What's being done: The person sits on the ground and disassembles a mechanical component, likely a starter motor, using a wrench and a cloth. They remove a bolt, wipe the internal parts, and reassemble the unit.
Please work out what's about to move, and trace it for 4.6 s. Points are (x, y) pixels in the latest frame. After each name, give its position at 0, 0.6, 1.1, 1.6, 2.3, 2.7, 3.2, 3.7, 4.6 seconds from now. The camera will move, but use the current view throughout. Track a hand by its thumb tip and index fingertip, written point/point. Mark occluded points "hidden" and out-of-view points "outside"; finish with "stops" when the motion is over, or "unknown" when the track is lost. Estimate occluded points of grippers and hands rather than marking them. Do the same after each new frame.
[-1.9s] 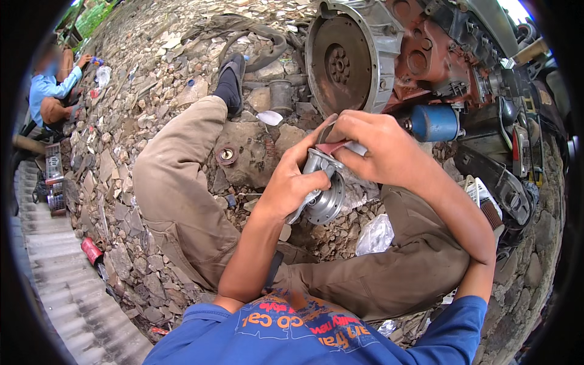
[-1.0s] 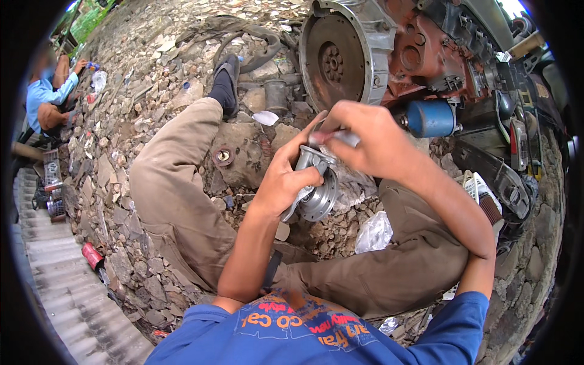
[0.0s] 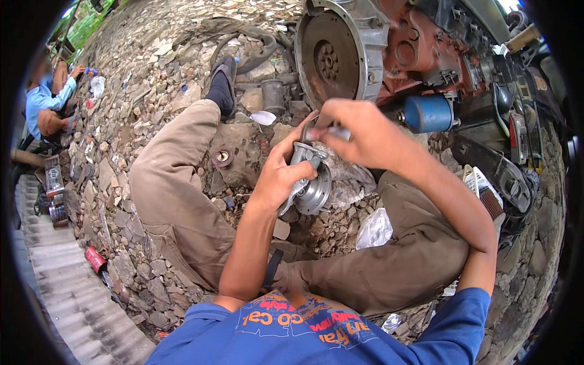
silver metal pump housing with curved lever: (309, 177) (309, 175) (301, 187) (294, 186) (287, 182) (290, 176) (296, 174) (301, 173) (316, 179)
folded red and white sandpaper: (332, 133) (341, 110) (363, 92) (362, 118) (367, 135) (364, 145) (360, 148) (355, 141) (346, 144)
left hand: (312, 172)/(316, 119) (314, 168)/(319, 117) (295, 202)/(337, 128) (292, 195)/(328, 121) (282, 197)/(314, 110) (286, 187)/(301, 101) (294, 187)/(312, 112) (302, 182)/(303, 101) (317, 184)/(325, 119)
right hand: (324, 132)/(326, 122) (335, 110)/(343, 99) (361, 96)/(350, 71) (339, 125)/(346, 111) (339, 144)/(345, 131) (339, 153)/(345, 139) (340, 155)/(342, 139) (339, 137)/(343, 122) (332, 143)/(333, 129)

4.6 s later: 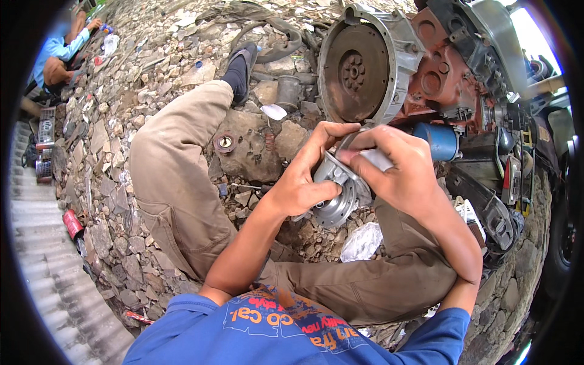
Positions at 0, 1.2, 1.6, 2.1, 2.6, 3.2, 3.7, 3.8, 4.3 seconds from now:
silver metal pump housing with curved lever: (333, 186) (331, 185) (326, 180) (331, 181) (301, 143) (303, 141) (289, 143) (289, 143) (299, 136)
folded red and white sandpaper: (370, 159) (376, 139) (393, 124) (369, 131) (354, 143) (336, 163) (336, 166) (337, 166) (339, 153)
left hand: (334, 191)/(352, 129) (322, 125)/(350, 125) (310, 116)/(345, 121) (316, 121)/(344, 125) (275, 120)/(281, 115) (275, 118)/(285, 115) (224, 123)/(273, 118) (224, 123)/(274, 119) (247, 109)/(287, 112)
right hand: (357, 154)/(363, 142) (352, 138)/(365, 132) (373, 118)/(383, 114) (357, 130)/(368, 121) (345, 141)/(347, 122) (313, 182)/(324, 147) (315, 177)/(321, 146) (317, 174)/(322, 146) (324, 155)/(329, 146)

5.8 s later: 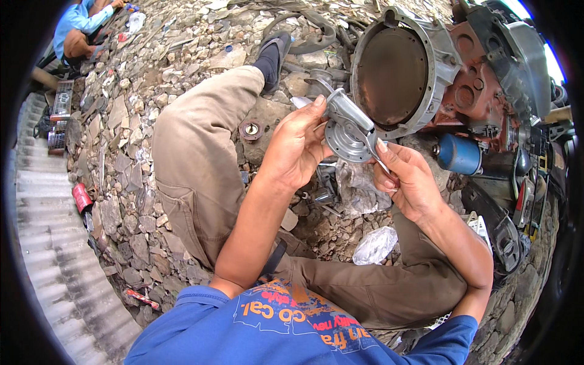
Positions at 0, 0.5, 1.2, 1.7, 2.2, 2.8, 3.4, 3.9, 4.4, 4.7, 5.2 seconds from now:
silver metal pump housing with curved lever: (349, 126) (347, 124) (346, 120) (347, 119) (333, 152) (367, 189) (365, 192) (362, 190) (362, 190) (363, 190) (357, 188)
folded red and white sandpaper: (379, 155) (381, 149) (378, 159) (369, 158) (407, 147) (418, 158) (411, 165) (413, 158) (407, 171) (405, 169) (404, 155)
left hand: (319, 96)/(338, 102) (316, 96)/(334, 101) (315, 92)/(332, 93) (321, 97)/(335, 94) (327, 118)/(356, 106) (360, 128)/(393, 148) (360, 120)/(394, 158) (359, 123)/(393, 156) (363, 127)/(391, 159) (361, 127)/(394, 156) (361, 126)/(389, 161)
right hand: (384, 140)/(368, 159) (387, 132)/(373, 152) (381, 143)/(369, 152) (368, 144)/(361, 138) (401, 137)/(395, 135) (398, 152)/(403, 142) (405, 162)/(401, 150) (402, 159)/(397, 148) (400, 166)/(398, 156) (399, 169)/(396, 157) (396, 161)/(398, 150)

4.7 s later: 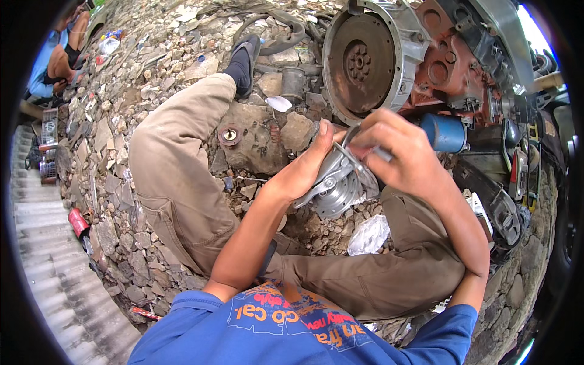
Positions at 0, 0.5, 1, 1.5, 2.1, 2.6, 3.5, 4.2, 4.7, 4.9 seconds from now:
silver metal pump housing with curved lever: (336, 180) (330, 178) (325, 177) (328, 179) (325, 176) (324, 176) (334, 171) (333, 150) (351, 162) (352, 164)
folded red and white sandpaper: (376, 153) (373, 139) (394, 120) (387, 133) (353, 151) (351, 147) (385, 125) (372, 133) (407, 109) (408, 117)
left hand: (323, 117)/(366, 142) (322, 116)/(362, 148) (303, 110)/(362, 144) (332, 132)/(360, 151) (309, 117)/(351, 129) (301, 110)/(349, 130) (331, 123)/(355, 136) (348, 142)/(341, 131) (357, 167)/(357, 157) (357, 170)/(357, 159)
right hand: (371, 154)/(364, 142) (366, 146)/(365, 135) (377, 115)/(384, 106) (368, 127)/(375, 115) (351, 150)/(352, 140) (353, 143)/(353, 132) (367, 118)/(375, 107) (366, 121)/(372, 112) (397, 101)/(403, 97) (399, 111)/(403, 106)

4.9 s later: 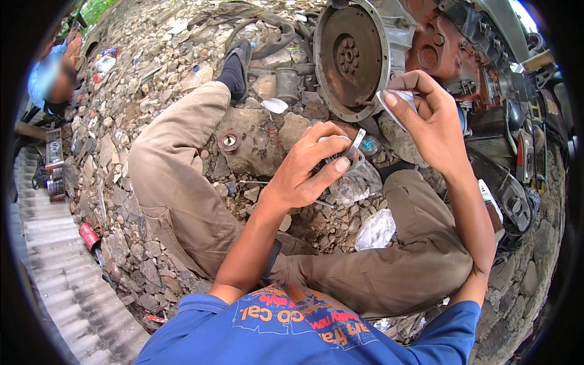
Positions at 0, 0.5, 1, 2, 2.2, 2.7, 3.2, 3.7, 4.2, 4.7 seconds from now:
silver metal pump housing with curved lever: (343, 159) (343, 158) (335, 168) (341, 153) (338, 152) (344, 178) (329, 180) (235, 189) (210, 187) (205, 183)
folded red and white sandpaper: (397, 106) (406, 99) (377, 119) (388, 127) (388, 113) (379, 130) hidden hidden hidden hidden
left hand: (347, 165)/(349, 153) (342, 151)/(344, 144) (330, 123)/(351, 140) (333, 128)/(341, 133) (332, 127)/(339, 131) (347, 140)/(350, 149) (341, 137)/(340, 155) (228, 147)/(238, 161) (193, 154)/(202, 165) (184, 159)/(195, 166)
right hand: (387, 100)/(391, 95) (391, 91)/(398, 86) (361, 115)/(368, 103) (375, 122)/(383, 116) (380, 103)/(388, 89) (374, 143)/(369, 102) (378, 120)/(375, 107) (319, 183)/(323, 177) (218, 157)/(220, 151) (206, 162)/(208, 157)

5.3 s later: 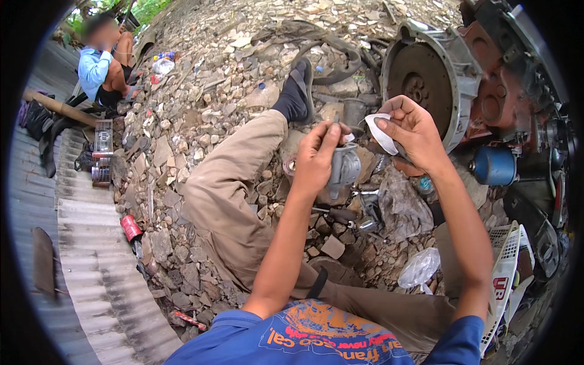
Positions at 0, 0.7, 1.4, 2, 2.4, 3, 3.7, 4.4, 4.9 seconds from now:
silver metal pump housing with curved lever: (342, 164) (405, 182) (405, 185) (400, 185) (404, 187) (403, 191) (404, 191) stops
folded red and white sandpaper: (382, 132) (461, 133) (442, 182) (430, 180) (450, 149) (426, 179) (431, 175) (434, 183) (433, 183)
left hand: (335, 128)/(346, 133) (418, 171)/(415, 153) (414, 184)/(419, 161) (412, 182)/(415, 160) (407, 178)/(409, 157) (411, 178)/(413, 158) (414, 181)/(415, 159) (414, 184)/(415, 162) (413, 179)/(413, 158)
right hand: (379, 123)/(380, 117) (450, 168)/(451, 122) (424, 187)/(425, 160) (428, 194)/(421, 168) (441, 162)/(436, 140) (428, 196)/(420, 173) (430, 192)/(423, 164) (427, 202)/(418, 179) (428, 199)/(421, 176)

